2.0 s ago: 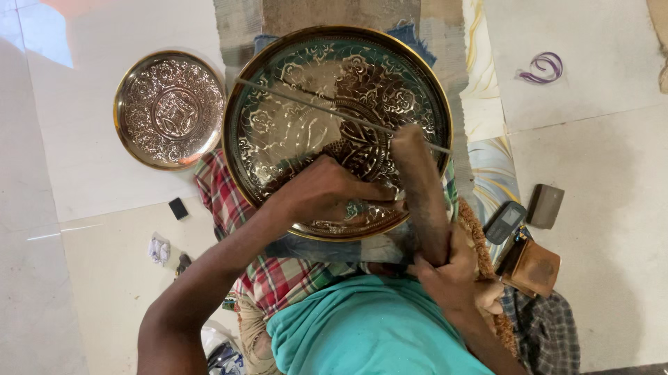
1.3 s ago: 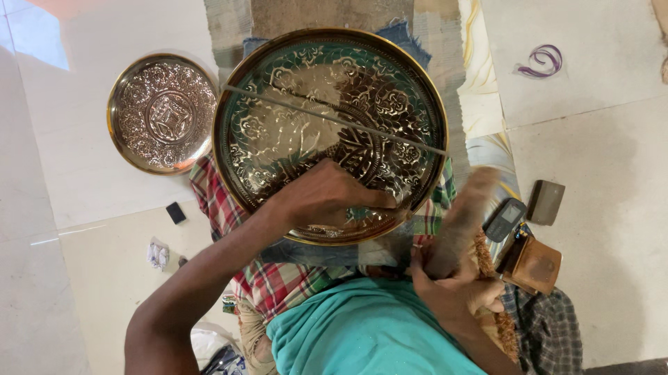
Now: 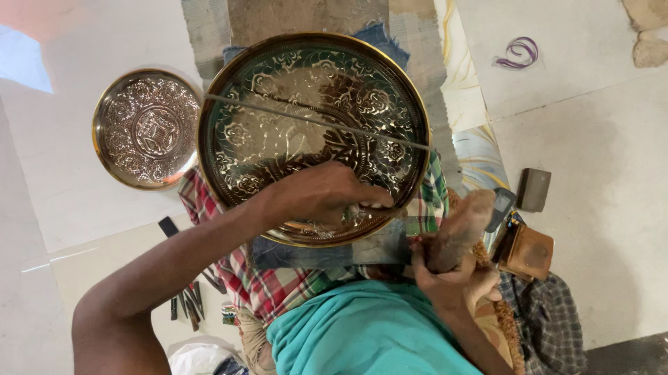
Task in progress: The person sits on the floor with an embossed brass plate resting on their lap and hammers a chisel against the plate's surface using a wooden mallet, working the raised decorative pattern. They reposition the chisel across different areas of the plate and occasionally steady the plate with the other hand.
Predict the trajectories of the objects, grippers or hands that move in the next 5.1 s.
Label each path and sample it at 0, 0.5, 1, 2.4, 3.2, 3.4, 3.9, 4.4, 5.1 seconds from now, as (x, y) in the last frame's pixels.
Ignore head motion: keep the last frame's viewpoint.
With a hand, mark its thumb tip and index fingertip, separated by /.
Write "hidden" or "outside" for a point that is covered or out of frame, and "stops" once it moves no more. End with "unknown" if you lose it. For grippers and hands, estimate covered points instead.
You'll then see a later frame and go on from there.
wooden mallet stick: (459, 231) (504, 255) (475, 232) (481, 254) (434, 227) (455, 248) (402, 208) (539, 264) (508, 106)
metal chisel: (381, 210) (381, 216) (379, 216) (377, 218) (379, 220) (379, 221) (369, 214) (376, 190) (242, 205)
left hand: (343, 211)/(393, 201) (338, 212)/(387, 206) (339, 213)/(387, 208) (340, 211)/(387, 212) (342, 216)/(390, 214) (335, 217)/(385, 216) (334, 216)/(387, 214) (352, 194)/(393, 178) (266, 210)/(245, 195)
right hand: (413, 251)/(417, 242) (422, 253)/(434, 246) (414, 241)/(421, 237) (413, 231)/(426, 230) (398, 241)/(407, 242) (405, 240)/(414, 237) (405, 247)/(416, 224) (438, 310)/(452, 242) (439, 170)/(445, 160)

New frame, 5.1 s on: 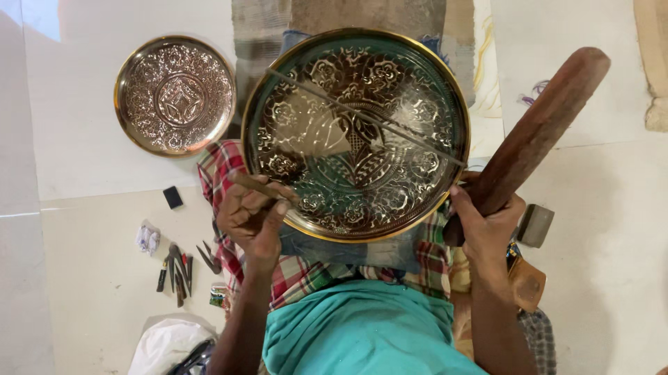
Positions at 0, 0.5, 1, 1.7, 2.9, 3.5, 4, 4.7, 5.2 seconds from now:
wooden mallet stick: (530, 141) (514, 167) (465, 243) (444, 258) (436, 240) (530, 170) (463, 193) (553, 264) (380, 187)
metal chisel: (261, 187) (352, 173) (402, 220) (394, 232) (390, 227) (270, 166) (290, 125) (325, 205) (332, 210)
left hand: (283, 197)/(266, 178) (350, 187)/(356, 158) (366, 202)/(413, 215) (357, 216)/(398, 223) (354, 206)/(397, 218) (288, 168)/(278, 157) (286, 130)/(281, 112) (339, 224)/(330, 197) (316, 229)/(331, 203)
right hand: (453, 189)/(459, 181) (450, 202)/(455, 200) (443, 244)/(460, 240) (439, 229)/(450, 228) (438, 244)/(450, 232) (447, 200)/(460, 188) (420, 226)/(428, 232) (431, 246)/(454, 236) (429, 250)/(434, 221)

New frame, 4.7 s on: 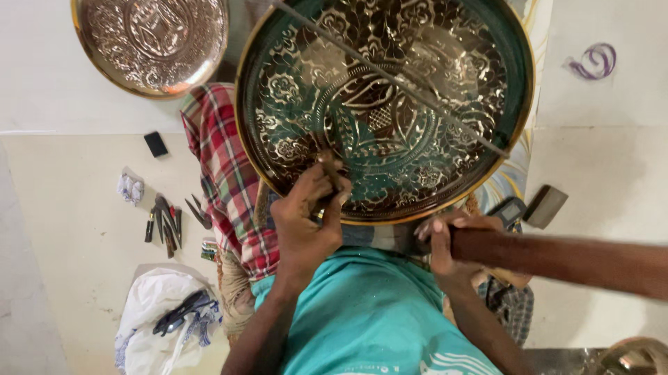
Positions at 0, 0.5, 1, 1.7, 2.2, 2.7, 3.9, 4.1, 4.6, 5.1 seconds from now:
wooden mallet stick: (564, 258) (391, 156) (340, 134) (318, 110) (327, 159) (314, 139) (428, 139) (381, 160) (388, 173) (451, 115)
metal chisel: (330, 173) (337, 179) (338, 179) (342, 180) (342, 191) (343, 186) (339, 186) (334, 184) (337, 191) (319, 182)
left hand: (343, 195)/(336, 165) (317, 197)/(337, 172) (320, 197)/(338, 172) (322, 206)/(338, 171) (324, 200)/(340, 177) (321, 198)/(336, 172) (344, 205)/(342, 178) (327, 200)/(331, 175) (329, 205)/(332, 185) (334, 199)/(311, 163)
right hand: (436, 222)/(463, 216) (437, 231)/(446, 200) (445, 201)/(445, 167) (432, 194)/(434, 161) (435, 199)/(428, 158) (427, 194)/(426, 159) (418, 233)/(434, 213) (432, 233)/(438, 203) (495, 225)/(490, 194) (443, 226)/(461, 211)

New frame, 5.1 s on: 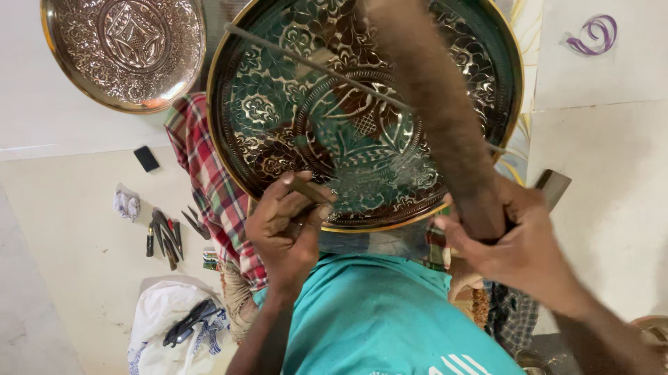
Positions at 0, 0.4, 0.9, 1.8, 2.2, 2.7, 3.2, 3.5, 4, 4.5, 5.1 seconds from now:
wooden mallet stick: (443, 109) (436, 206) (402, 188) (406, 168) (382, 178) (395, 166) (382, 177) (394, 172) (376, 177) (391, 167) (360, 111)
metal chisel: (310, 191) (373, 193) (368, 201) (364, 194) (357, 200) (366, 199) (366, 203) (370, 202) (359, 204) (343, 191) (349, 187)
left hand: (327, 206)/(300, 172) (335, 210)/(380, 181) (329, 216)/(376, 192) (328, 210)/(363, 180) (324, 211)/(361, 182) (322, 215)/(363, 185) (325, 220)/(364, 190) (325, 220)/(369, 191) (325, 214)/(361, 188) (328, 196)/(343, 182) (316, 203)/(338, 181)
right hand: (441, 225)/(458, 209) (408, 264)/(425, 248) (444, 249)/(457, 229) (424, 249)/(443, 232) (449, 248)/(461, 217) (428, 235)/(441, 198) (434, 248)/(443, 222) (425, 251)/(441, 223) (424, 252)/(439, 228) (415, 243)/(441, 221) (435, 222)/(450, 192)

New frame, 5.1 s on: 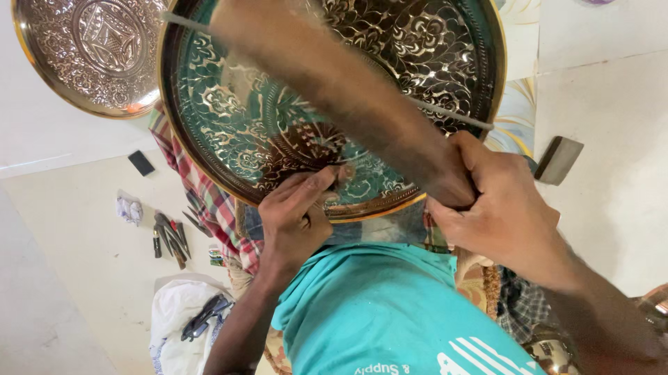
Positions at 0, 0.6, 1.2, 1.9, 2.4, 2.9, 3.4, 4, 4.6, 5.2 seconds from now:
wooden mallet stick: (344, 94) (327, 165) (363, 103) (320, 137) (317, 160) (294, 117) (306, 158) (296, 151) (407, 117) (268, 119)
metal chisel: (342, 175) (331, 175) (319, 175) (328, 188) (322, 192) (322, 187) (316, 192) (322, 190) (287, 148) (297, 168)
left hand: (310, 194)/(329, 169) (317, 199)/(333, 180) (317, 188)/(315, 159) (306, 191)/(331, 176) (306, 187)/(329, 178) (307, 189)/(321, 177) (309, 190)/(320, 185) (302, 197)/(321, 180) (306, 171)/(296, 140) (295, 171)/(299, 150)
right hand: (432, 204)/(446, 171) (432, 217)/(433, 169) (408, 207)/(420, 195) (417, 220)/(427, 177) (417, 211)/(422, 162) (415, 210)/(420, 160) (417, 214)/(417, 166) (409, 208)/(407, 159) (372, 225)/(384, 215) (407, 195)/(403, 134)

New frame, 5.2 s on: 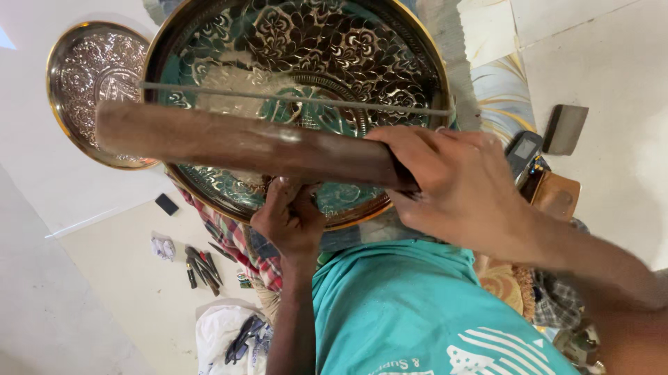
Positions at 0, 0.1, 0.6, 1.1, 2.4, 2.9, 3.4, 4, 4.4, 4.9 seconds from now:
wooden mallet stick: (256, 146) (220, 150) (257, 177) (282, 171) (253, 184) (273, 179) (210, 158) (215, 168) (247, 174) (229, 162)
left hand: (297, 188)/(295, 167) (296, 183)/(292, 171) (291, 189)/(295, 199) (291, 192)/(293, 196) (290, 192)/(294, 198) (285, 190)/(291, 194) (292, 188)/(295, 189) (292, 201)/(298, 193) (287, 196)/(296, 192) (293, 202)/(302, 189)
right hand: (399, 192)/(381, 135) (396, 188)/(373, 131) (413, 194)/(393, 149) (420, 181)/(396, 141) (414, 188)/(395, 151) (399, 190)/(372, 138) (382, 202)/(362, 153) (408, 209)/(396, 161) (412, 198)/(392, 150) (406, 200)/(395, 155)

